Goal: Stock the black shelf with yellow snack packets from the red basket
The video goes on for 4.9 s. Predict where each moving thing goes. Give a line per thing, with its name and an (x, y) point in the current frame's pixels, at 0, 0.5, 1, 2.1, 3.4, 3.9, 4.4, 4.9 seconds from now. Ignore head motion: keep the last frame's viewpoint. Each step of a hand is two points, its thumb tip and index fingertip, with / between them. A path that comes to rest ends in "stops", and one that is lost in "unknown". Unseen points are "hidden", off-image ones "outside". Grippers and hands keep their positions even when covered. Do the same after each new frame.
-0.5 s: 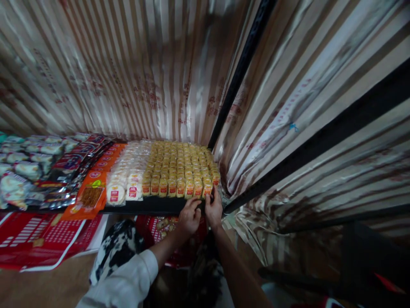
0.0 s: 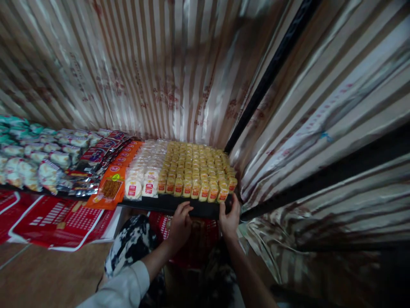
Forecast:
left hand: (184, 216)/(193, 209) (135, 197)/(136, 189) (136, 191)/(136, 182) unknown
right hand: (223, 203)/(233, 194) (160, 210)/(154, 200) (148, 201)/(146, 189) (144, 196)/(146, 183) (67, 216)/(51, 208) unknown

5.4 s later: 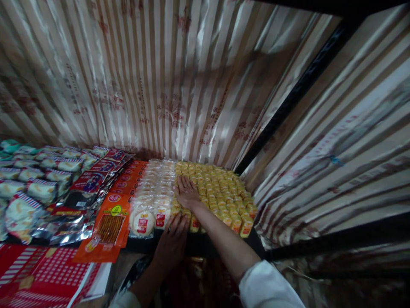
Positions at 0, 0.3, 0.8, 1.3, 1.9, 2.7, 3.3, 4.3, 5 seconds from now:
left hand: (183, 237)/(190, 223) (184, 236)/(190, 222) (183, 236)/(191, 221) (183, 236)/(191, 222) (185, 237)/(191, 222) (214, 254)/(221, 236) (212, 245)/(213, 229) (213, 253)/(221, 240) (215, 249)/(221, 233)
right hand: (175, 186)/(179, 177) (175, 180)/(179, 171) (175, 175)/(179, 168) (176, 170)/(179, 164) (181, 170)/(184, 164) (211, 176)/(212, 169) (192, 177)/(195, 170) (233, 190)/(229, 181) (204, 183)/(205, 174)

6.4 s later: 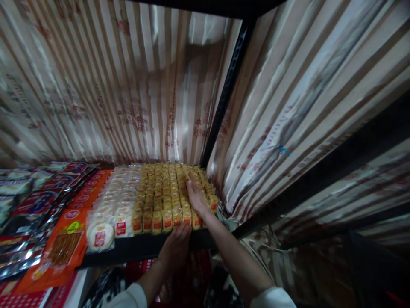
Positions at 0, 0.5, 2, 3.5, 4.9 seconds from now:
left hand: (185, 244)/(191, 229) (187, 243)/(190, 227) (188, 243)/(191, 227) (197, 241)/(204, 226) (198, 242)/(201, 226)
right hand: (190, 180)/(190, 174) (178, 178)/(181, 170) (178, 172)/(183, 166) (195, 217)/(196, 204) (176, 179)/(180, 171)

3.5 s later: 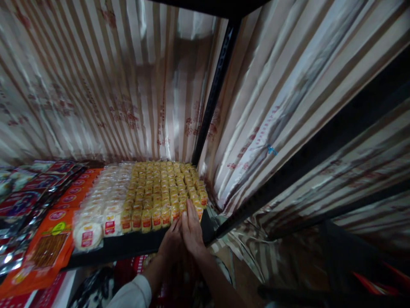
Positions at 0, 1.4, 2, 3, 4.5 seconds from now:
right hand: (184, 213)/(187, 200) (167, 177)/(172, 169) (200, 222)/(201, 209) (200, 217)/(199, 207) (194, 186)/(193, 185)

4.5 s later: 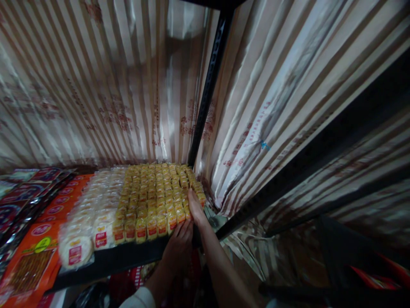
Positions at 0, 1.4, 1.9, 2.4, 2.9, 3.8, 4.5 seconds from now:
yellow snack packet with red label: (202, 200) hidden hidden hidden hidden (195, 201) (193, 202)
right hand: (191, 188)/(189, 187) (179, 173)/(182, 171) (177, 171)/(179, 170) unknown

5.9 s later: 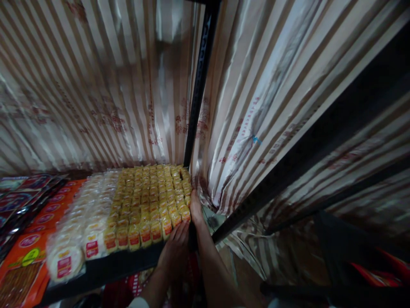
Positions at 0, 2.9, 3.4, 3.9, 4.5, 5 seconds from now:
right hand: (194, 189)/(188, 184) (188, 171)/(182, 171) unknown

